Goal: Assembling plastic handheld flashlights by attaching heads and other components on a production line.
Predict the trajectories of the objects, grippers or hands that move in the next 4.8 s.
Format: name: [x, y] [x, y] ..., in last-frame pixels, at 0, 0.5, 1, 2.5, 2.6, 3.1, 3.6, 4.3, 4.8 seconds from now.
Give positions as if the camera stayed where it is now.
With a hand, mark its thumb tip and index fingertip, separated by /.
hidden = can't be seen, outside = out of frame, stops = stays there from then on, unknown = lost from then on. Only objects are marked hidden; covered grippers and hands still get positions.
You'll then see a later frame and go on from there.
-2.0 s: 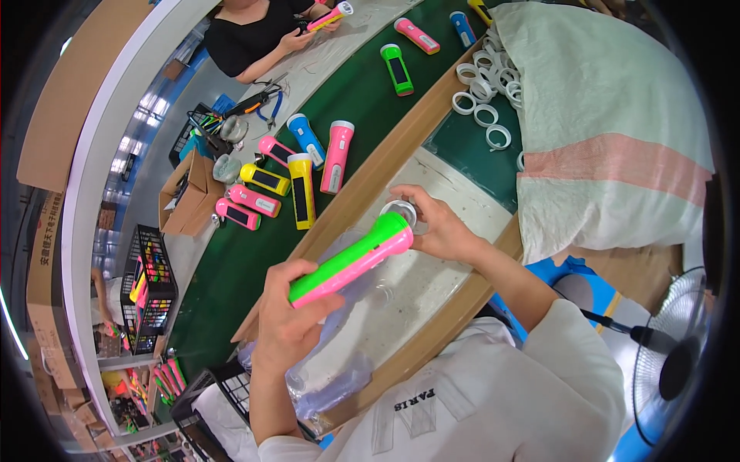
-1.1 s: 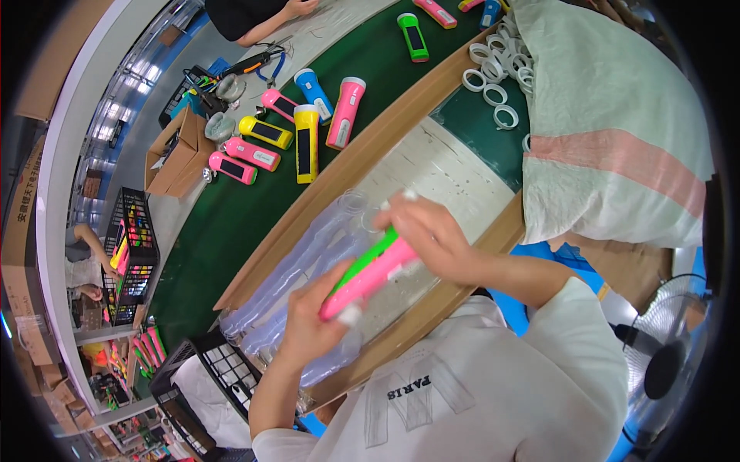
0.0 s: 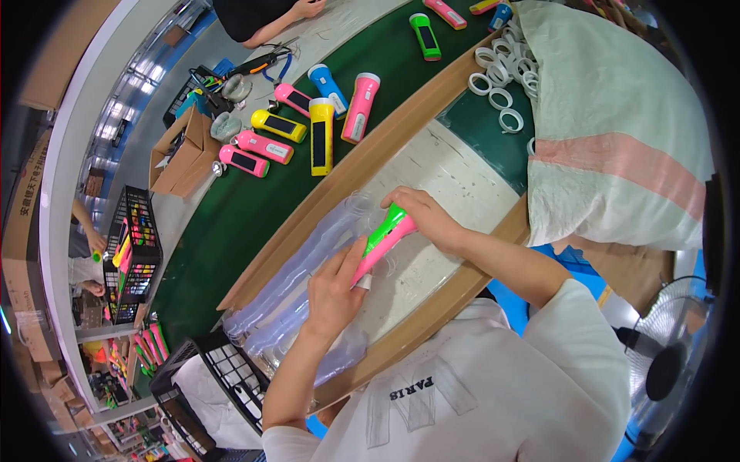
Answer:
green and pink flashlight: [379, 243] [367, 262] [381, 304] [406, 74] stops
pink and green flashlight: [294, 99] [294, 99] [294, 99] [308, 82] [304, 89] [258, 180] [255, 258] [327, 277] [335, 298]
white plastic head ring: [389, 219] [363, 215] [372, 249] [418, 50] stops
white plastic head ring: hidden hidden hidden [479, 130] [470, 134] [402, 173] [412, 177] [402, 199] [390, 230]
left hand: [364, 281]/[364, 244] [380, 285]/[363, 262] [407, 325]/[413, 300] [326, 104]/[324, 94] [325, 110]/[320, 102] [277, 195]/[269, 187] [278, 268]/[268, 266] [338, 307]/[313, 266] [335, 334]/[323, 286]
right hand: [396, 197]/[382, 210] [384, 211]/[371, 208] [388, 238]/[384, 239] [473, 145]/[480, 134] [468, 149]/[473, 141] [407, 221]/[401, 196] [406, 222]/[406, 201] [407, 221]/[394, 181] [397, 256]/[374, 212]

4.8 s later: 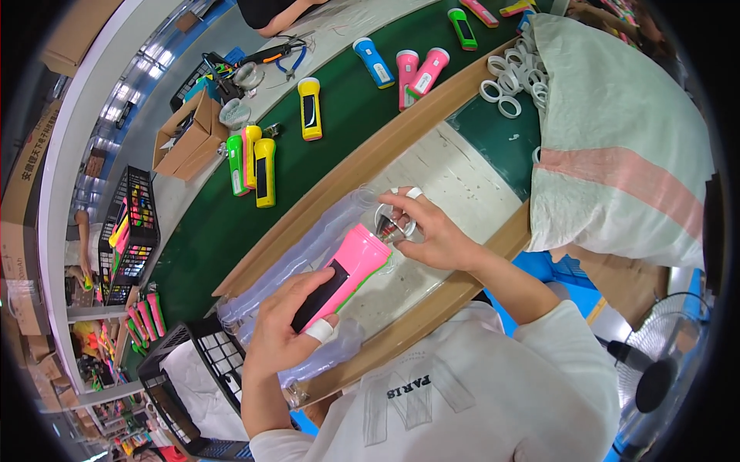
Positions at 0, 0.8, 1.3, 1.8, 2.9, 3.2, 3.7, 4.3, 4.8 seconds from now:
pink and green flashlight: [340, 281] [378, 272] [388, 268] [401, 284] [404, 234] [408, 241] [397, 258] [345, 139] [332, 109]
white plastic head ring: [394, 221] [438, 241] [414, 244] hidden [426, 193] [416, 184] [403, 221] [352, 100] [333, 80]
white plastic head ring: hidden hidden hidden hidden hidden hidden hidden [509, 106] [435, 152]
left hand: [333, 319]/[327, 270] [341, 312]/[350, 270] [366, 302]/[382, 272] [384, 318]/[387, 279] [385, 273]/[377, 243] [398, 279]/[404, 264] [412, 294]/[396, 266] [343, 186]/[332, 168] [399, 228]/[413, 207]
right hand: [399, 247]/[381, 201] [414, 287]/[386, 234] [397, 216]/[379, 231] [419, 256]/[396, 256] [418, 187]/[394, 200] [407, 210]/[394, 205] [418, 234]/[424, 226] [490, 116]/[504, 105] [431, 170]/[431, 143]

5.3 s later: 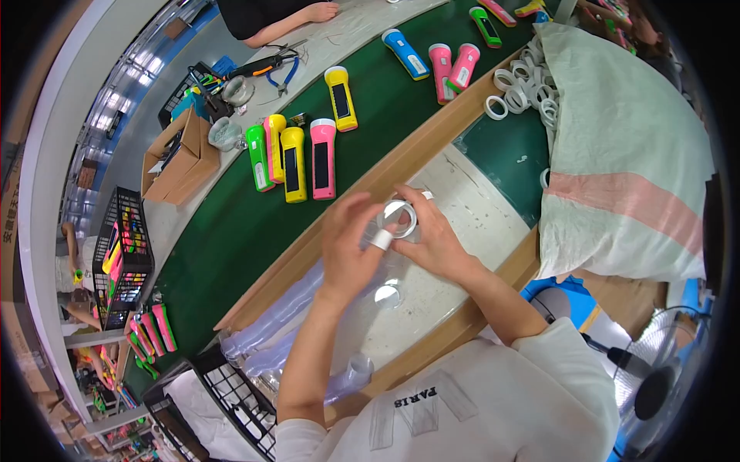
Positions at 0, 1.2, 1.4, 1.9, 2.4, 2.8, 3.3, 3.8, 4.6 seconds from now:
yellow and green flashlight: [294, 164] [327, 286] [324, 309] [351, 339] [382, 305] [381, 354] [381, 299] [401, 322] [409, 320]
white plastic head ring: [398, 218] [390, 236] [394, 248] [428, 306] [425, 268] [437, 309] [394, 245] [404, 277] [413, 279]
left hand: [383, 222]/[372, 202] [302, 318]/[307, 284] [301, 341]/[295, 301] [324, 366]/[326, 323] [370, 330]/[373, 308] [374, 371]/[371, 329] [360, 320]/[375, 300] [426, 360]/[413, 322] [432, 354]/[414, 318]
right hand: [395, 243]/[397, 192] [391, 262]/[388, 212] [394, 275]/[390, 225] [410, 334]/[388, 286] [406, 242]/[383, 248] [415, 296]/[398, 288] [422, 224]/[387, 222] [397, 277]/[396, 267] [413, 275]/[405, 266]

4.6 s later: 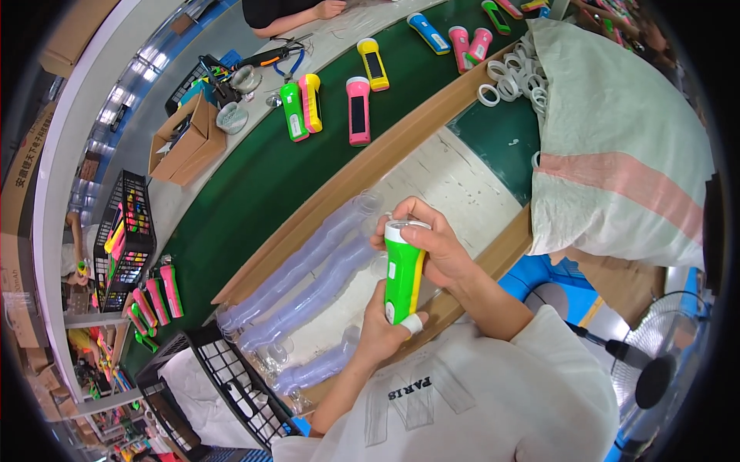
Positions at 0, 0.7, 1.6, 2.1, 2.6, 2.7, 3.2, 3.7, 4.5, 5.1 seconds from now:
yellow and green flashlight: [404, 275] [396, 281] [406, 304] [393, 272] [415, 251] [421, 256] [416, 259] [306, 157] [306, 171] [306, 171]
pink and green flashlight: [294, 112] [294, 112] [294, 112] [294, 112] [294, 112] [294, 112] [294, 112] [294, 112] [346, 112] [460, 186]
pink and yellow flashlight: [311, 103] [311, 103] [311, 103] [311, 103] [311, 103] [311, 103] [311, 103] [311, 103] [368, 126] [492, 209]
white plastic head ring: [407, 231] [403, 224] [402, 252] [398, 225] [414, 211] [422, 216] [420, 221] [382, 186] [326, 138] [326, 138]
white plastic head ring: hidden hidden hidden hidden hidden hidden hidden hidden [475, 147] [458, 189]
left hand: [427, 317]/[409, 282] [403, 312]/[406, 281] [416, 324]/[408, 303] [379, 291]/[393, 266] [417, 296]/[429, 274] [414, 304]/[437, 283] [426, 297]/[414, 273] [310, 157]/[295, 140] [359, 165]/[346, 153] [371, 214]/[370, 199]
right hand: [407, 225]/[400, 220] [423, 211]/[402, 213] [405, 252]/[408, 248] [411, 207]/[390, 216] [410, 217]/[398, 206] [427, 220]/[406, 210] [417, 226]/[405, 212] [497, 90]/[512, 75] [484, 145]/[483, 135] [457, 179]/[449, 167]

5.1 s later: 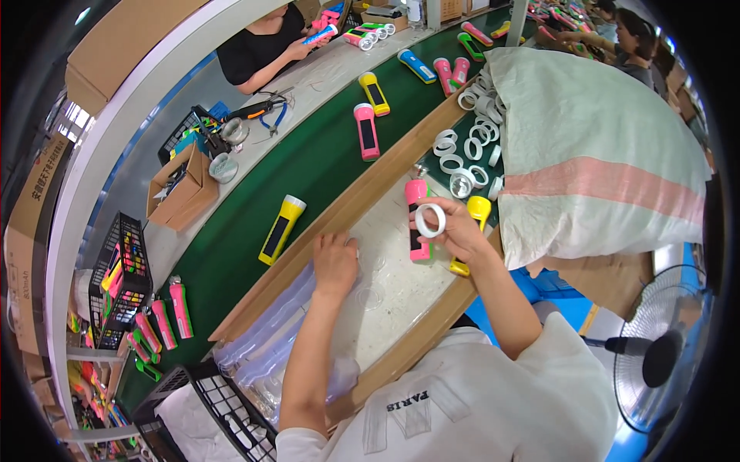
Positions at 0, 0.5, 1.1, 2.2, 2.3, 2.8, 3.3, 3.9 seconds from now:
pink and green flashlight: [419, 219] [419, 219] [419, 219] [457, 217] [460, 219] [346, 259] [352, 301] [353, 334]
white plastic head ring: [430, 219] [402, 237] [389, 250] [471, 221] [474, 220] [407, 235] [381, 248] [394, 309]
left hand: [355, 251]/[353, 238] [347, 255]/[349, 249] [389, 246]/[389, 239] [457, 261]/[459, 235] [456, 262]/[457, 239] [344, 296]/[336, 288] [327, 355]/[344, 338] [333, 353]/[341, 312]
right hand: [428, 211]/[420, 201] [417, 218]/[396, 223] [405, 226]/[387, 246] [497, 204]/[478, 220] [501, 203]/[480, 217] [428, 209]/[401, 224] [394, 224]/[369, 229] [396, 300]/[361, 273]

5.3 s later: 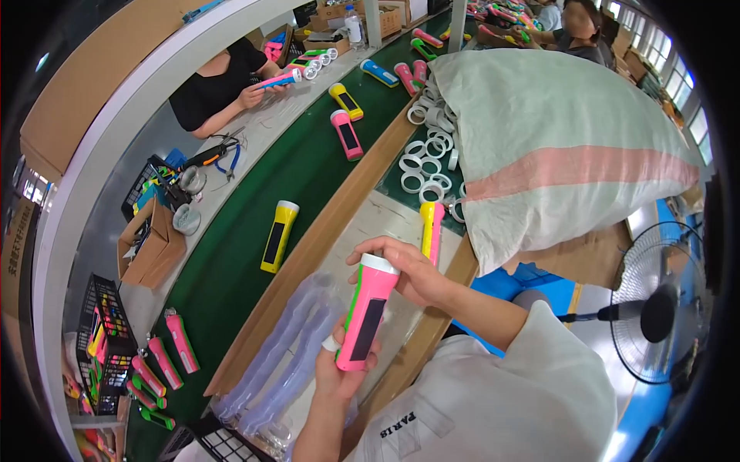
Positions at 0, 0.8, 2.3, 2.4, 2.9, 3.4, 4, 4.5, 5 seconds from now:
pink and green flashlight: [365, 314] [370, 325] [266, 240] stops
pink and yellow flashlight: [431, 233] [431, 233] [431, 233] [413, 239] [402, 282] [402, 282] [344, 290] [318, 341] [324, 348]
white plastic head ring: [380, 264] [373, 277] [254, 217] stops
white plastic head ring: hidden hidden [447, 220] [430, 227] [386, 254] [400, 260] [405, 254] [362, 282] [374, 314]
left hand: [338, 328]/[360, 311] [390, 345]/[361, 308] [424, 287]/[430, 254] [418, 294]/[429, 262] [349, 300]/[351, 287] [376, 269]/[366, 253] [326, 334]/[326, 302] [301, 377]/[310, 350] [324, 383]/[312, 344]
right hand: [391, 242]/[358, 252] [372, 270]/[378, 273] [441, 230]/[446, 223] [429, 242]/[431, 235] [388, 272]/[384, 246] [400, 280]/[397, 238] [405, 271]/[405, 231] [371, 305]/[357, 269] [382, 334]/[351, 298]

